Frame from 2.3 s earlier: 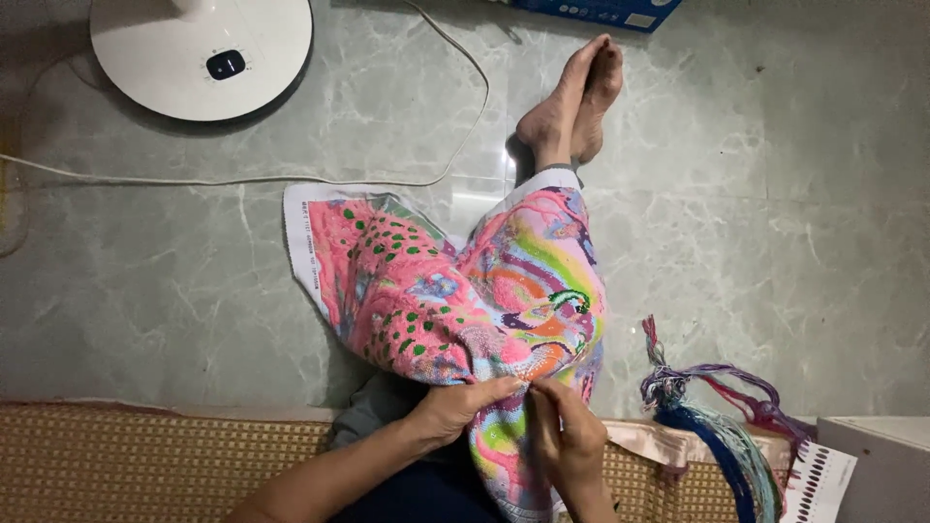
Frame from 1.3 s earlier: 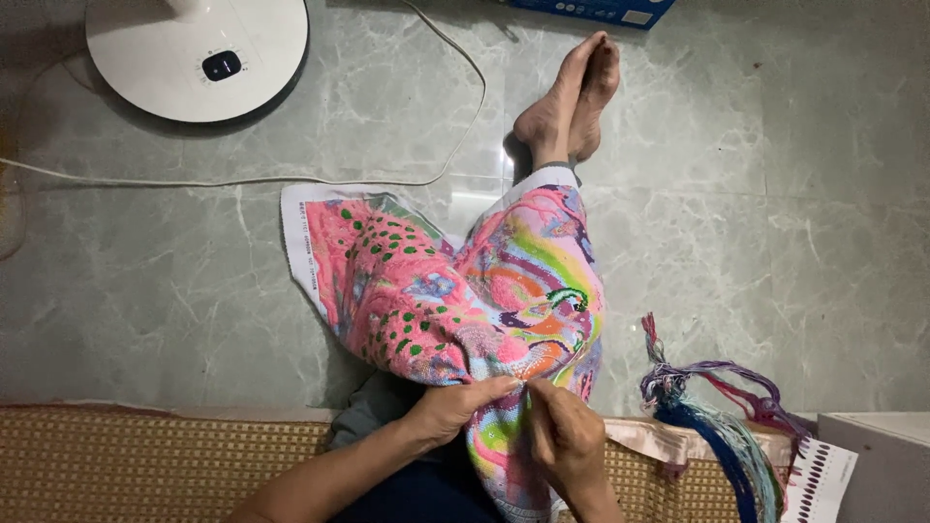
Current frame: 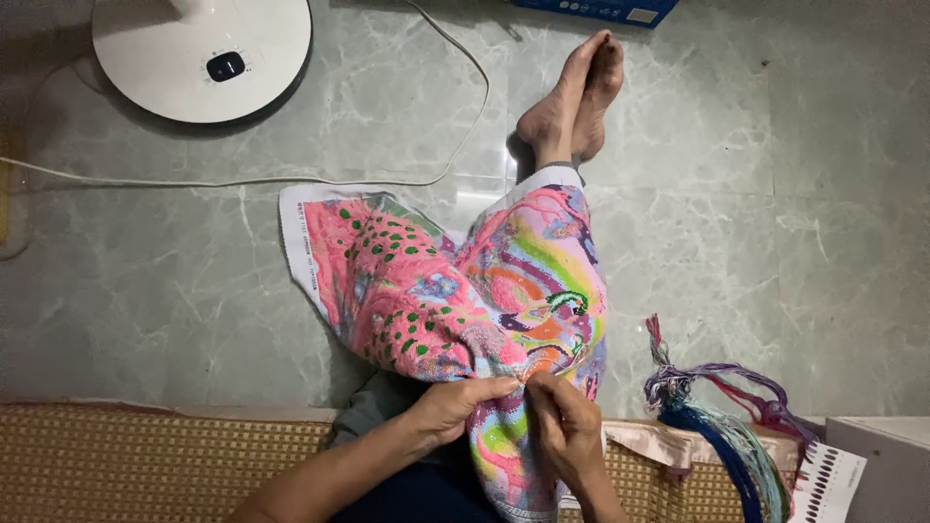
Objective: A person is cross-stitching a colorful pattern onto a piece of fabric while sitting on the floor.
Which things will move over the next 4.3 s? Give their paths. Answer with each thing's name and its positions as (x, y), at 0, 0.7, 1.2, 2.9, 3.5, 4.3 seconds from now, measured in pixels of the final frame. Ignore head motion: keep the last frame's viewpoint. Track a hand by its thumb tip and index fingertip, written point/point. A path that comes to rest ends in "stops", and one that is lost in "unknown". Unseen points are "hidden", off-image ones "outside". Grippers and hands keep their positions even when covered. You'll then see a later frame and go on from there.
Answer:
left hand: (507, 388)/(522, 389) (509, 392)/(524, 393) (511, 389)/(524, 389) (502, 406)/(512, 406) (502, 384)/(513, 372) (505, 387)/(518, 381)

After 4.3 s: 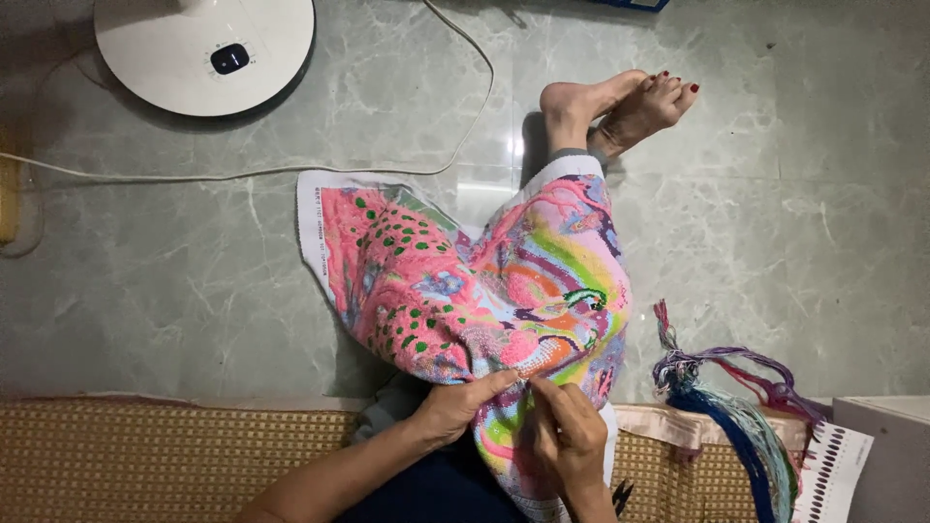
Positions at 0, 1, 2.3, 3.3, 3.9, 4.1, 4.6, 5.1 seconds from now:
sewing needle with thread: (527, 379) (523, 374) (527, 378) (516, 370) (646, 368) (696, 368) (549, 376) (527, 377)
left hand: (508, 379)/(522, 374) (510, 383)/(521, 378) (513, 381)/(528, 373) (515, 398)/(527, 390) (508, 378)/(524, 374) stops
right hand: (538, 405)/(534, 377) (534, 398)/(528, 368) (535, 398)/(532, 382) (519, 387)/(516, 360) outside/(904, 398) (736, 360)/(765, 345) (555, 391)/(547, 381) (529, 400)/(533, 374)

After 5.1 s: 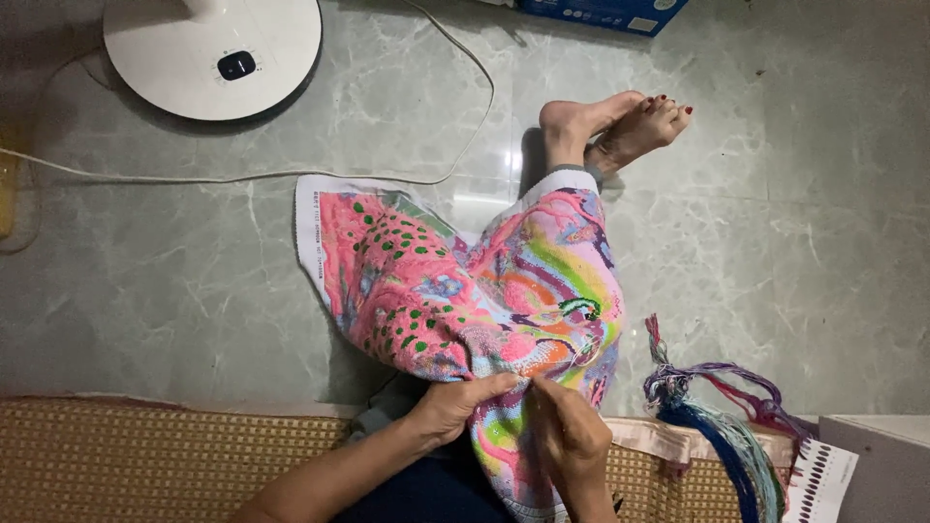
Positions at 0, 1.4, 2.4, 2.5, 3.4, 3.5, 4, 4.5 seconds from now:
left hand: (509, 384)/(522, 371) (510, 384)/(522, 374) (511, 383)/(527, 381) (512, 382)/(527, 380) (515, 382)/(529, 381) stops

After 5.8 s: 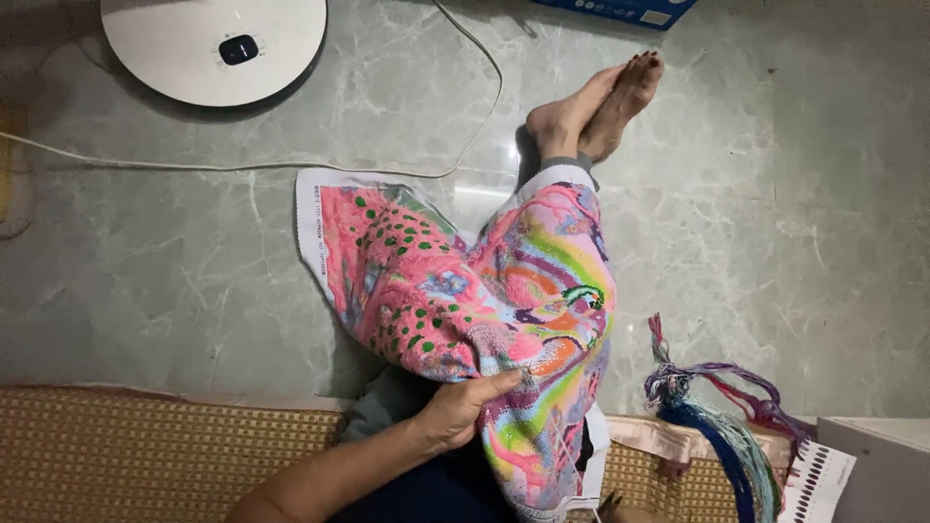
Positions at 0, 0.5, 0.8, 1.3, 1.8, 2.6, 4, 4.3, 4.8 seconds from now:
sewing needle with thread: hidden hidden (540, 388) (534, 381) (530, 377) (532, 378) (534, 387) (523, 383) (690, 315)
left hand: (513, 379)/(530, 376) (516, 386)/(527, 374) (515, 385)/(529, 375) (513, 384)/(531, 377) (515, 385)/(525, 380) (517, 383)/(533, 380) (519, 396)/(532, 390) stops
right hand: (602, 311)/(652, 321) (584, 392)/(592, 380) (548, 405)/(548, 385) (543, 404)/(543, 378) (538, 400)/(537, 373) (541, 392)/(538, 378) (541, 390)/(543, 381) (521, 404)/(523, 374) (764, 327)/(791, 326)

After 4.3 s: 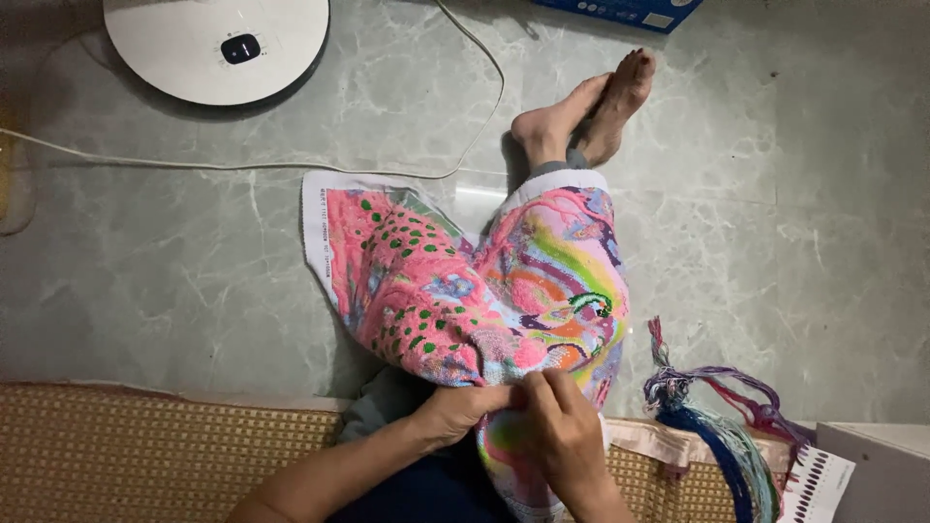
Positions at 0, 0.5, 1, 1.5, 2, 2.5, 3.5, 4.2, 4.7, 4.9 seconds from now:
sewing needle with thread: (522, 382) (691, 316) (564, 392) (540, 381) (530, 386) stops
right hand: (520, 404)/(521, 373) (765, 329)/(793, 328) (588, 382)/(581, 381) (557, 388)/(554, 365) (535, 397)/(538, 388) (526, 402)/(536, 388) (538, 408)/(540, 385) (538, 412)/(538, 382) (538, 402)/(537, 389) (536, 402)/(536, 389)

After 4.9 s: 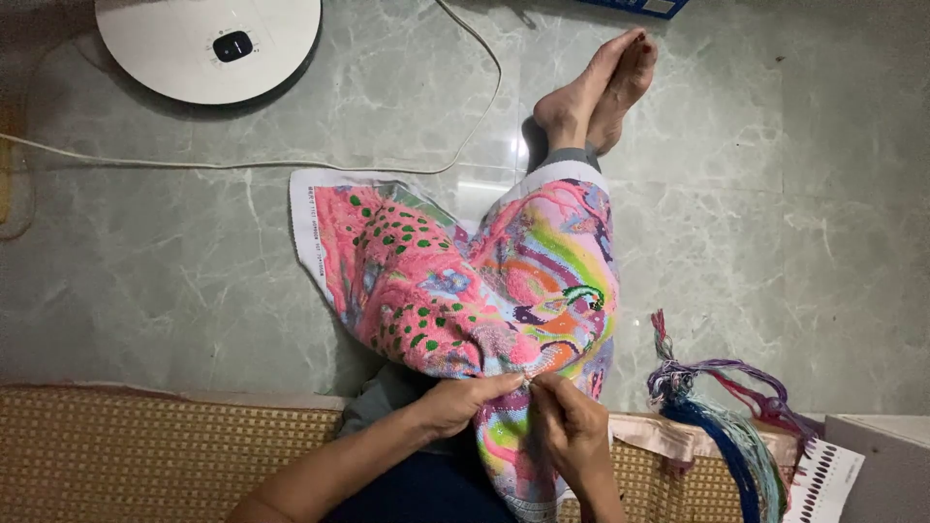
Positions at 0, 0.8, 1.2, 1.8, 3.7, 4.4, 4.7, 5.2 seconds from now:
left hand: (513, 382)/(531, 385) (516, 385)/(532, 390) (517, 384)/(532, 388) (518, 399)/(534, 400) stops
right hand: (534, 396)/(534, 383) (534, 392)/(531, 387) (538, 391)/(532, 385) (539, 390)/(538, 384) (616, 78)/(632, 44) (540, 408)/(537, 385) stops

